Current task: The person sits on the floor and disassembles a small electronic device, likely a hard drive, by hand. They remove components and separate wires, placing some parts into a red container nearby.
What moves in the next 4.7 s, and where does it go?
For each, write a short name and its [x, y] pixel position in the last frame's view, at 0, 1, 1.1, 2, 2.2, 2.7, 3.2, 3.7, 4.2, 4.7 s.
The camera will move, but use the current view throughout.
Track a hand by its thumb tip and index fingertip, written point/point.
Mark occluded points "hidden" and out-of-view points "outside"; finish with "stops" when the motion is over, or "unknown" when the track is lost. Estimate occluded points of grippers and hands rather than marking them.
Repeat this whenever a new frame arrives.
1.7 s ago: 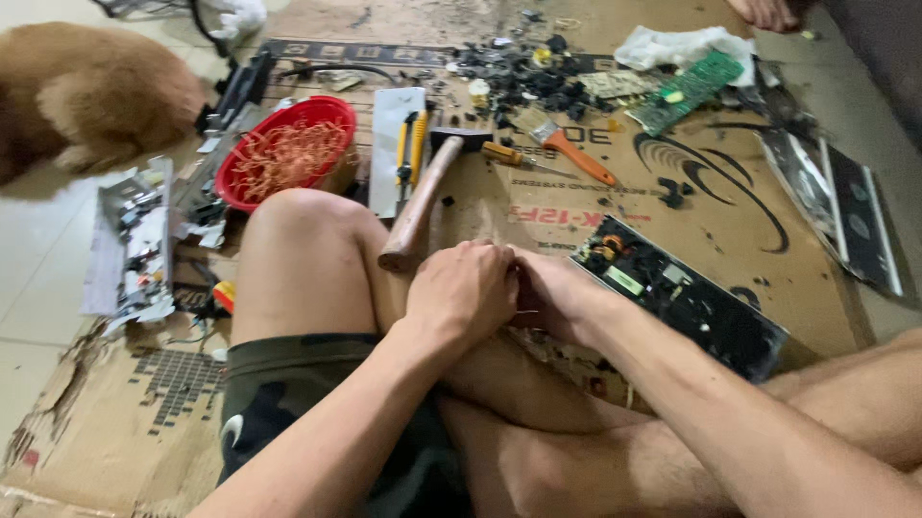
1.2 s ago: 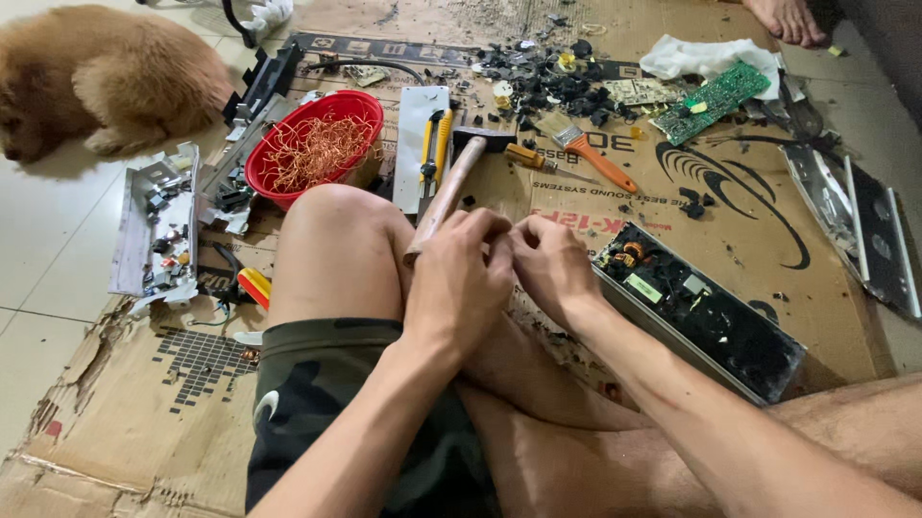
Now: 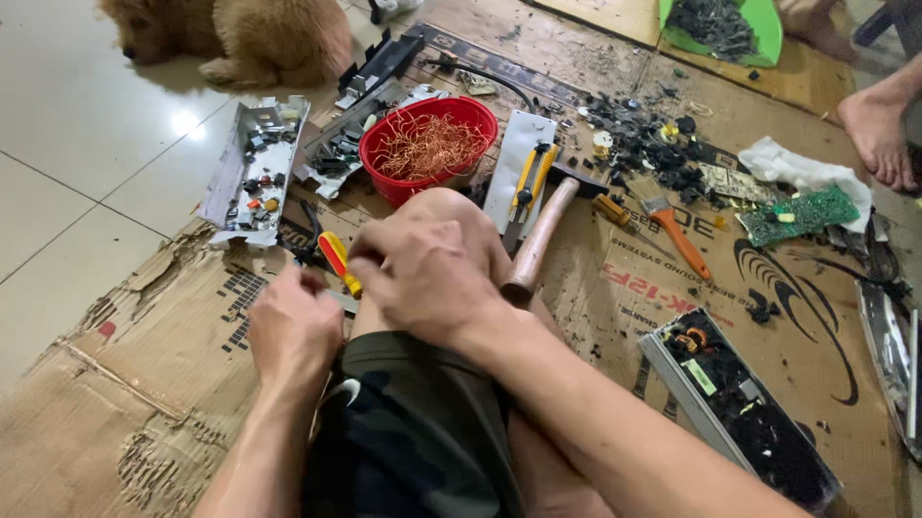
small copper wire coil: hidden [718, 401] [715, 403] [677, 409] [671, 407] [680, 402] [677, 412] hidden hidden hidden
left hand: [324, 302]/[327, 291] [719, 397]/[707, 391] [715, 398]/[703, 394] [685, 416]/[665, 389] [669, 409]/[666, 390] [691, 414]/[668, 402] [679, 418]/[680, 400] [663, 417]/[652, 417] [663, 409]/[668, 418] [678, 406]/[672, 403]
right hand: [352, 259]/[352, 254] [740, 390]/[728, 387] [739, 394]/[727, 390] [692, 420]/[680, 414] [689, 414]/[674, 420] [696, 415]/[684, 406] [682, 412]/[661, 430] [683, 406]/[676, 448] [676, 410]/[680, 443] [682, 415]/[668, 423]

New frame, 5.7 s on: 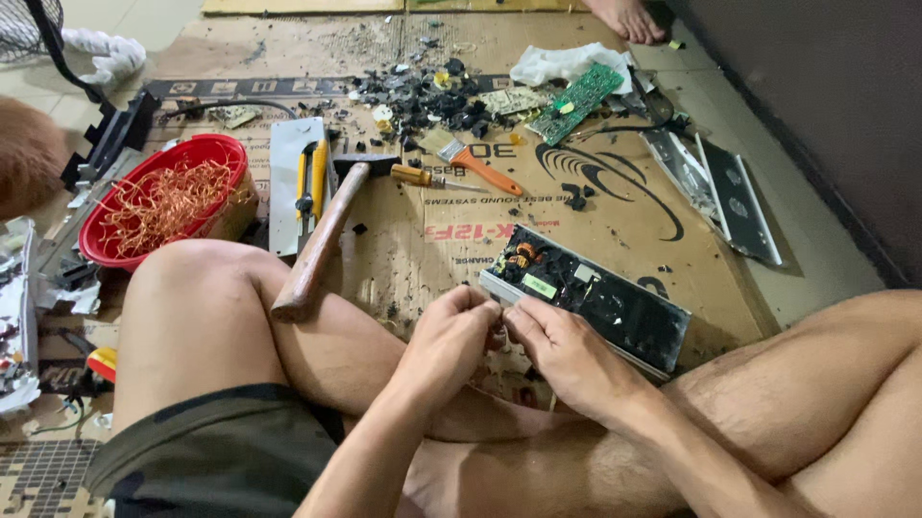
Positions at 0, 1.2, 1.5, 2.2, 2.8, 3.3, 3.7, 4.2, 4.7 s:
small copper wire coil: [503, 311] [505, 319] [504, 320] [502, 320] [503, 317] [499, 321] [499, 318] [500, 331] [502, 330]
left hand: [497, 311]/[505, 321] [500, 318]/[503, 322] [502, 322]/[506, 325] [493, 318]/[502, 328] [506, 318]/[502, 322] [507, 320]/[496, 317] [504, 326]/[493, 310] [493, 333]/[493, 304] [500, 341]/[502, 315]
right hand: [512, 310]/[509, 337] [507, 324]/[513, 349] [506, 327]/[515, 363] [501, 326]/[490, 338] [507, 325]/[514, 348] [515, 333]/[499, 325] [515, 333]/[507, 334] [518, 337]/[511, 344] [544, 300]/[534, 305]

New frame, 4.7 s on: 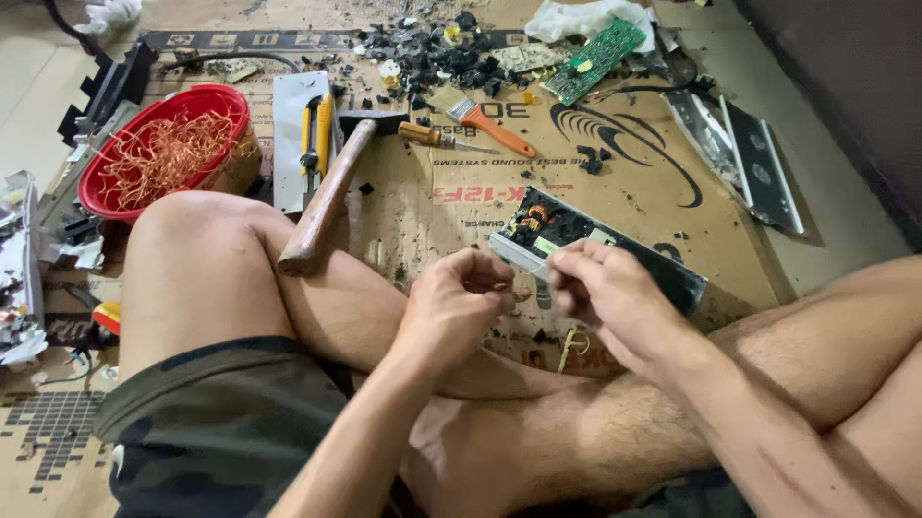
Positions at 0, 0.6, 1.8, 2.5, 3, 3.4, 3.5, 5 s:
small copper wire coil: [513, 289] [510, 276] [516, 286] [516, 286] [503, 273] [506, 280] [510, 277] [512, 272]
left hand: [511, 300]/[513, 274] [513, 286]/[499, 262] [518, 305]/[519, 295] [509, 292]/[514, 284] [504, 280]/[502, 265] [505, 287]/[508, 278] [503, 284]/[505, 275] [503, 279]/[504, 272]
right hand: [558, 259]/[546, 264] [562, 254]/[562, 270] [530, 274]/[514, 288] [530, 274]/[524, 300] [526, 311]/[502, 317] [536, 292]/[530, 308] [517, 317]/[516, 336] [521, 234]/[544, 179]

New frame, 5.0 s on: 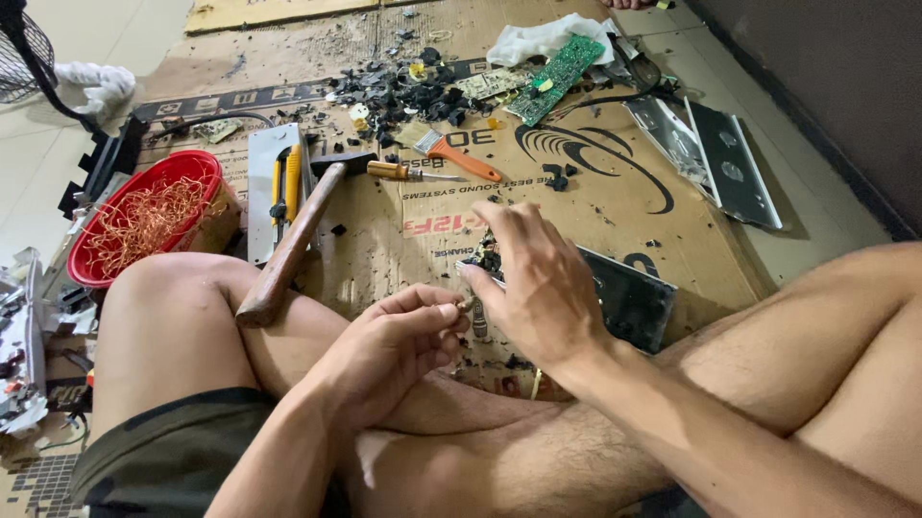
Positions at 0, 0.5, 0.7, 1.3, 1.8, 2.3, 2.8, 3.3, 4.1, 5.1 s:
small copper wire coil: [462, 305] [453, 297] [448, 295] [434, 303] [438, 295] [434, 289] [451, 311] [449, 289] [453, 286] [448, 301]
left hand: [453, 313]/[455, 305] [450, 300]/[454, 291] [442, 296]/[442, 287] [420, 316]/[426, 309] [427, 298]/[433, 284] [421, 299]/[431, 284] [438, 318]/[446, 305] [440, 292]/[448, 280] [446, 284]/[457, 282] [438, 294]/[453, 300]
right hand: [467, 267]/[479, 212] [459, 292]/[468, 311] [453, 293]/[473, 319] [448, 273]/[457, 301] [444, 315]/[443, 344] [470, 307]/[459, 314] [480, 275]/[487, 304] [469, 290]/[473, 326] [465, 291]/[462, 296] [476, 275]/[462, 291]

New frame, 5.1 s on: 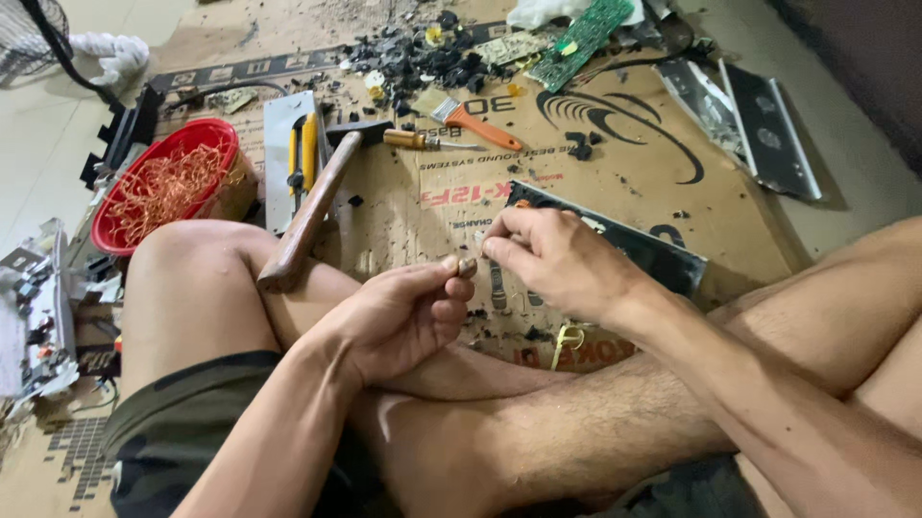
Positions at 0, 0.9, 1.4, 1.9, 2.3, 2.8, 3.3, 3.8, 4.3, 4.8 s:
small copper wire coil: [465, 268] [490, 271] [477, 261] [480, 268] [480, 273] [482, 266] [487, 275] [489, 277] [488, 274] [489, 267]
left hand: [455, 260]/[470, 266] [494, 273]/[490, 276] [470, 255]/[476, 269] [478, 261]/[485, 277] [480, 262]/[479, 265] [477, 266]/[475, 264] [480, 268]/[485, 277] [486, 277]/[486, 278] [488, 270]/[477, 288] [478, 276]/[470, 284]
right hand: [495, 240]/[480, 256] [503, 268]/[499, 297] [491, 269]/[479, 290] [496, 264]/[493, 293] [494, 261]/[482, 264] [492, 265]/[498, 281] [492, 269]/[499, 272] [497, 271]/[508, 273] [486, 266]/[493, 273] [497, 277]/[489, 271]

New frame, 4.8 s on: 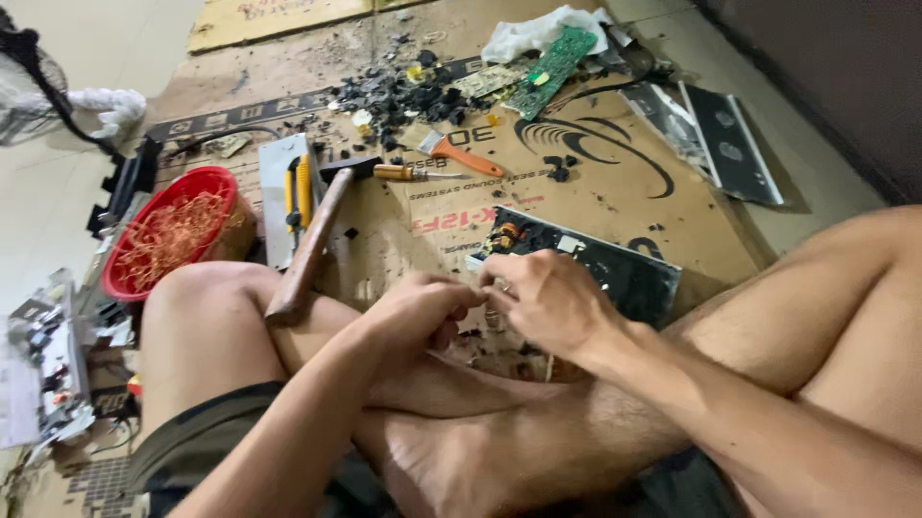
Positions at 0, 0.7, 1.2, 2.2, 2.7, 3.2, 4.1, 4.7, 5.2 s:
small copper wire coil: [483, 292] [470, 267] [475, 264] [473, 267] [483, 259] [491, 255] [492, 272] [466, 313] [477, 296]
left hand: [473, 300]/[466, 309] [455, 271]/[466, 272] [470, 275]/[467, 257] [469, 257]/[469, 291] [474, 270]/[477, 257] [475, 260]/[482, 262] [498, 282]/[491, 278] [466, 304]/[482, 316] [477, 298]/[483, 299]
right hand: [490, 301]/[483, 295] [490, 268]/[482, 255] [481, 243]/[475, 288] [489, 268]/[483, 280] [498, 240]/[493, 267] [506, 227]/[501, 251] [491, 255]/[495, 279] [474, 288]/[495, 313] [483, 272]/[490, 308]

